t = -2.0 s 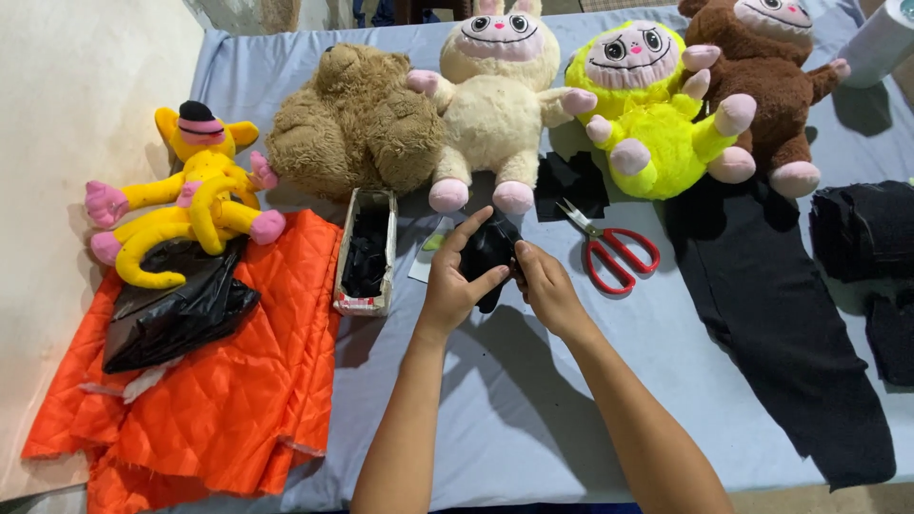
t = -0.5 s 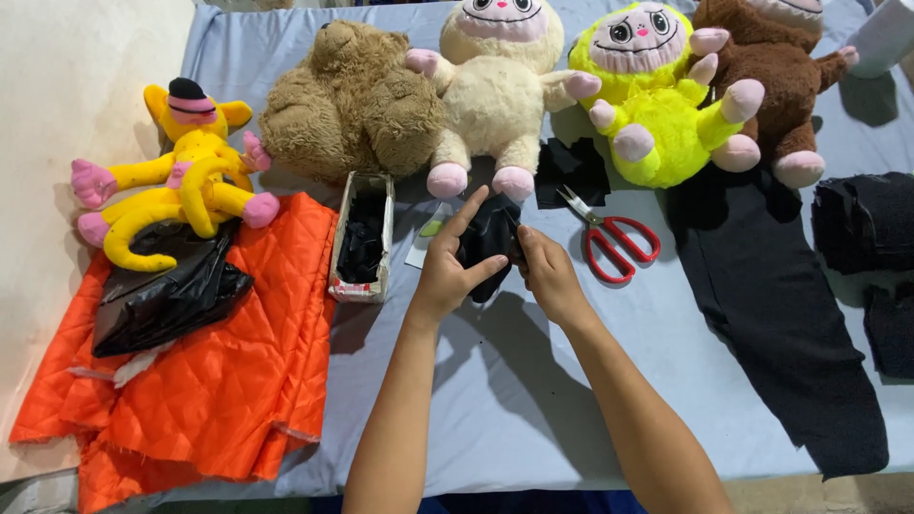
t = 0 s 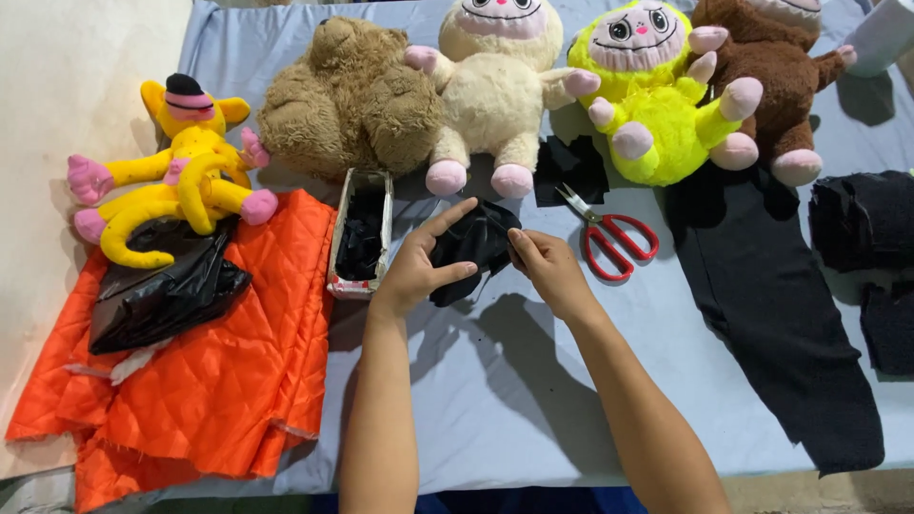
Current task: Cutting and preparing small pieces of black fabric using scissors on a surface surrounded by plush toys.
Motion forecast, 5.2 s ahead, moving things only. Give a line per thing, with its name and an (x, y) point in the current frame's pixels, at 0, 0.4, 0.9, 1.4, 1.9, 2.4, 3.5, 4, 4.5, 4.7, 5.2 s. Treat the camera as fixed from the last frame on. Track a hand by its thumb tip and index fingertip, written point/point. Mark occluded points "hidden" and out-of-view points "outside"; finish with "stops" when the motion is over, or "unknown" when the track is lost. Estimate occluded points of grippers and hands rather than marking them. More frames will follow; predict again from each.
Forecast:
black thread snips: (511, 247) (513, 249) (530, 232) (538, 227) (536, 229) (537, 234) (522, 268) stops
black fabric piece: (471, 248) (467, 250) (477, 272) (484, 262) (483, 265) (492, 263) (479, 264) stops
left hand: (476, 265)/(471, 195) (467, 270)/(467, 205) (493, 297)/(501, 225) (481, 245)/(472, 202) (479, 243)/(486, 235) (509, 263)/(509, 241) (494, 270)/(497, 232) stops
right hand: (514, 229)/(515, 265) (511, 233)/(518, 266) (503, 257)/(512, 251) (518, 244)/(517, 241) (516, 240)/(517, 232) (522, 245)/(518, 235) (527, 243)/(520, 291) (519, 250)/(519, 290) (517, 251)/(511, 287) (519, 251)/(516, 288) (516, 252)/(524, 291)

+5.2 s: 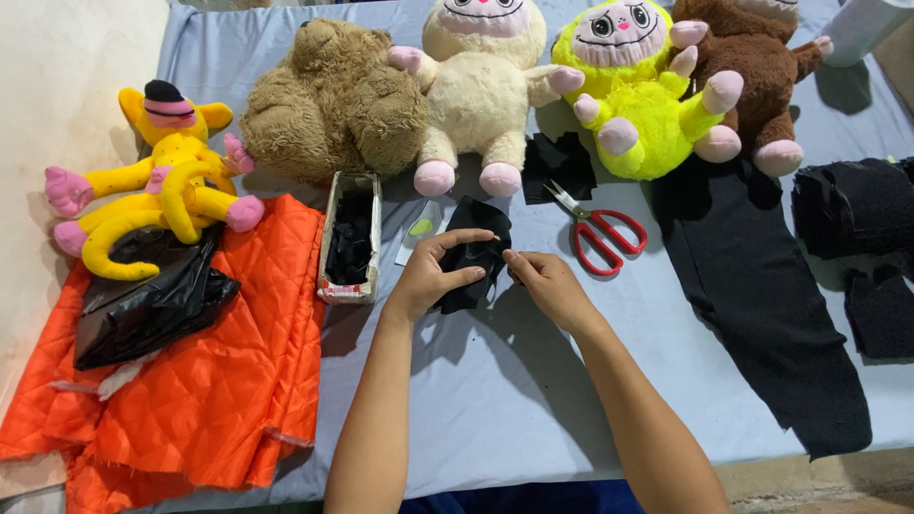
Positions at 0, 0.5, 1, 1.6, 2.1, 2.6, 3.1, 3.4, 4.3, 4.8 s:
black thread snips: (508, 266) (507, 264) (506, 264) (533, 247) (553, 238) (546, 256) (548, 248) (545, 247) (530, 250) (505, 274)
black fabric piece: (470, 266) (469, 264) (468, 266) (483, 276) (478, 246) (502, 236) (511, 252) (499, 249) (478, 241) (474, 237)
left hand: (489, 271)/(493, 233) (485, 271)/(488, 231) (488, 274)/(492, 234) (502, 284)/(505, 231) (433, 231)/(462, 195) (470, 233)/(483, 207) (491, 244)/(502, 226) (481, 239)/(487, 213) (468, 237)/(447, 199) (472, 247)/(442, 191)
right hand: (508, 250)/(517, 289) (507, 251)/(513, 289) (507, 251)/(514, 288) (505, 259)/(508, 253) (524, 250)/(523, 243) (521, 258)/(518, 254) (526, 263)/(526, 267) (523, 263)/(520, 264) (534, 239)/(513, 254) (503, 248)/(499, 294)

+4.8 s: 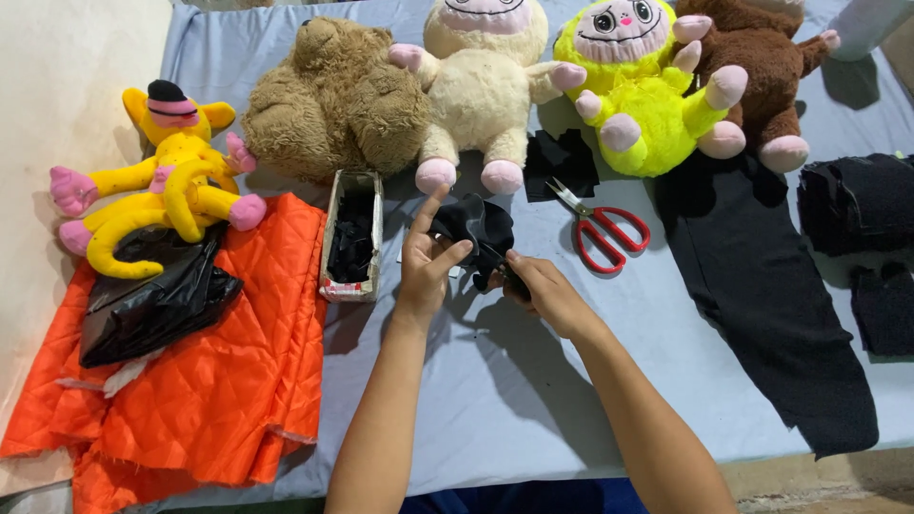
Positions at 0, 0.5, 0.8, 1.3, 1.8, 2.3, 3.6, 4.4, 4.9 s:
black thread snips: (507, 271) (503, 265) (502, 265) (496, 264) (501, 266) (506, 263) (517, 259) stops
left hand: (474, 244)/(444, 188) (486, 258)/(457, 193) (488, 257)/(458, 191) (485, 256)/(452, 186) (490, 259)/(459, 186) (499, 262)/(466, 187) (509, 263)/(455, 197) (511, 258)/(451, 200) (474, 256)/(453, 188)
right hand: (505, 245)/(501, 292) (506, 246)/(502, 286) (506, 248)/(500, 286) (504, 252)/(495, 286) (506, 250)/(503, 286) (506, 248)/(497, 281) (524, 243)/(509, 277) (525, 243)/(512, 277) (522, 237)/(510, 269)

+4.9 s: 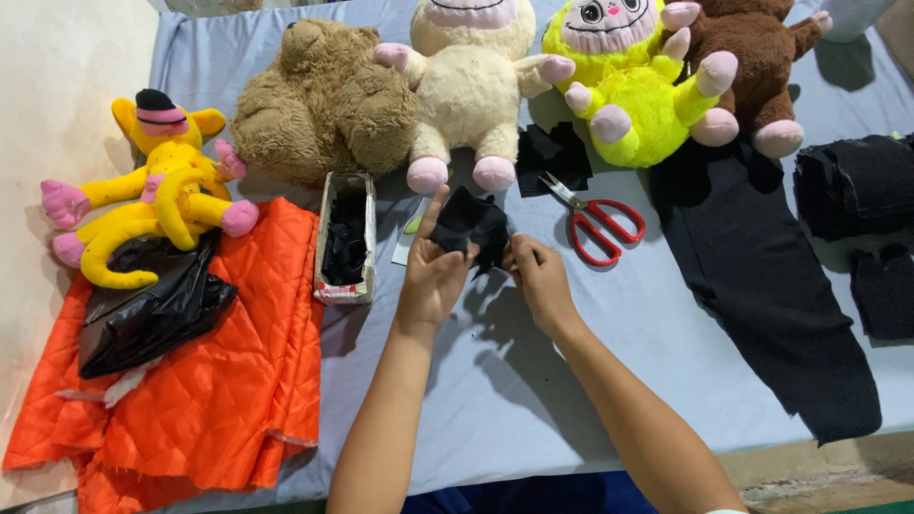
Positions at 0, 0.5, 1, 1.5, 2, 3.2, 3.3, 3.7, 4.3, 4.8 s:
black thread snips: (514, 251) (545, 231) (544, 238) (548, 228) (545, 227) (556, 225) (556, 222) (543, 237) (512, 263) (508, 260)
black fabric piece: (471, 230) (486, 233) (510, 265) (500, 266) (505, 260) (506, 268) (501, 263) (477, 249) stops
left hand: (467, 254)/(444, 187) (483, 266)/(469, 198) (512, 275)/(503, 264) (513, 275)/(493, 263) (512, 257)/(514, 236) (491, 248)/(502, 227) (482, 245)/(491, 226) (471, 245)/(472, 224) (485, 252)/(473, 213) (494, 262)/(487, 221)
right hand: (515, 233)/(505, 266) (516, 244)/(521, 252) (517, 257)/(532, 268) (515, 235)/(535, 254) (511, 231)/(526, 245) (525, 219)/(534, 211) (536, 216)/(540, 212) (561, 221)/(539, 254) (514, 256)/(513, 266) (513, 252)/(514, 274)

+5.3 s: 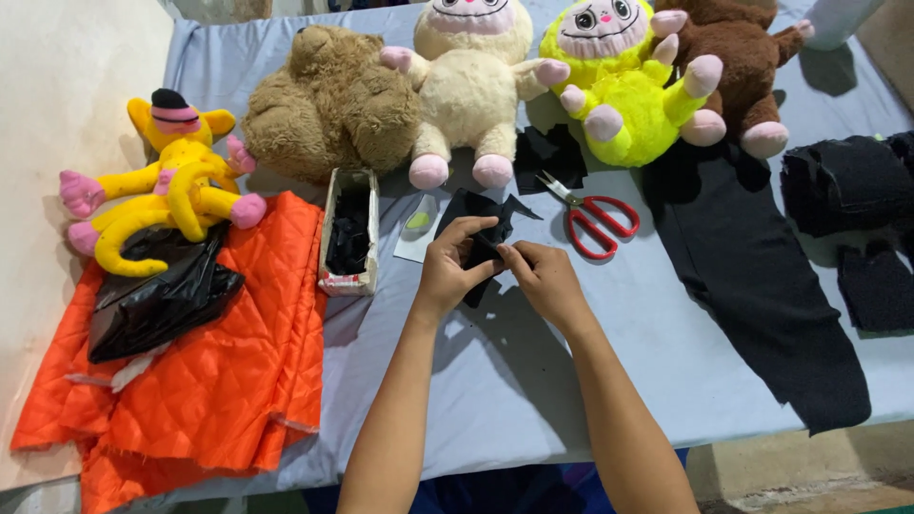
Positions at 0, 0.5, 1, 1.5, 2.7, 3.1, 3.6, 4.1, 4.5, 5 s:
left hand: (502, 262)/(498, 220) (501, 260)/(491, 214) (500, 270)/(492, 220) (502, 270)/(494, 219) (495, 253)/(477, 203) (465, 237)/(457, 215) (471, 239)/(468, 216) (475, 240)/(470, 211) stops

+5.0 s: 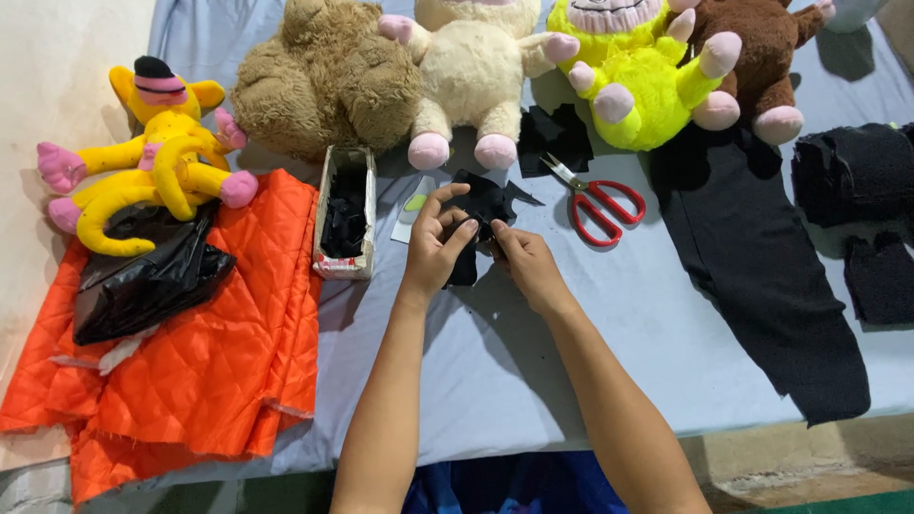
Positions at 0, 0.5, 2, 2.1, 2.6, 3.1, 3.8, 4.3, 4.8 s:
black thread snips: (494, 234) (486, 232) (516, 230) (501, 237) (568, 196) (542, 218) (518, 223) (540, 206) (539, 215)
black fabric piece: (473, 233) (470, 231) (455, 227) (446, 233) (475, 277) (469, 279) (469, 279) (469, 279) (483, 273)
small black fabric cutout: hidden hidden hidden hidden (528, 215) (505, 233) (437, 203) hidden hidden
left hand: (473, 221)/(467, 188) (473, 222)/(468, 186) (423, 209)/(415, 178) (406, 207)/(400, 178) (493, 242)/(496, 219) (494, 225)/(499, 216) (429, 204)/(431, 191) (360, 194)/(350, 170) (491, 233)/(486, 239)
right hand: (496, 221)/(493, 259) (492, 221)/(485, 259) (484, 232)/(508, 206) (488, 251)/(493, 219) (549, 212)/(547, 211) (522, 219)/(516, 208) (509, 214)/(495, 227) (525, 202)/(514, 209) (522, 215)/(540, 201)

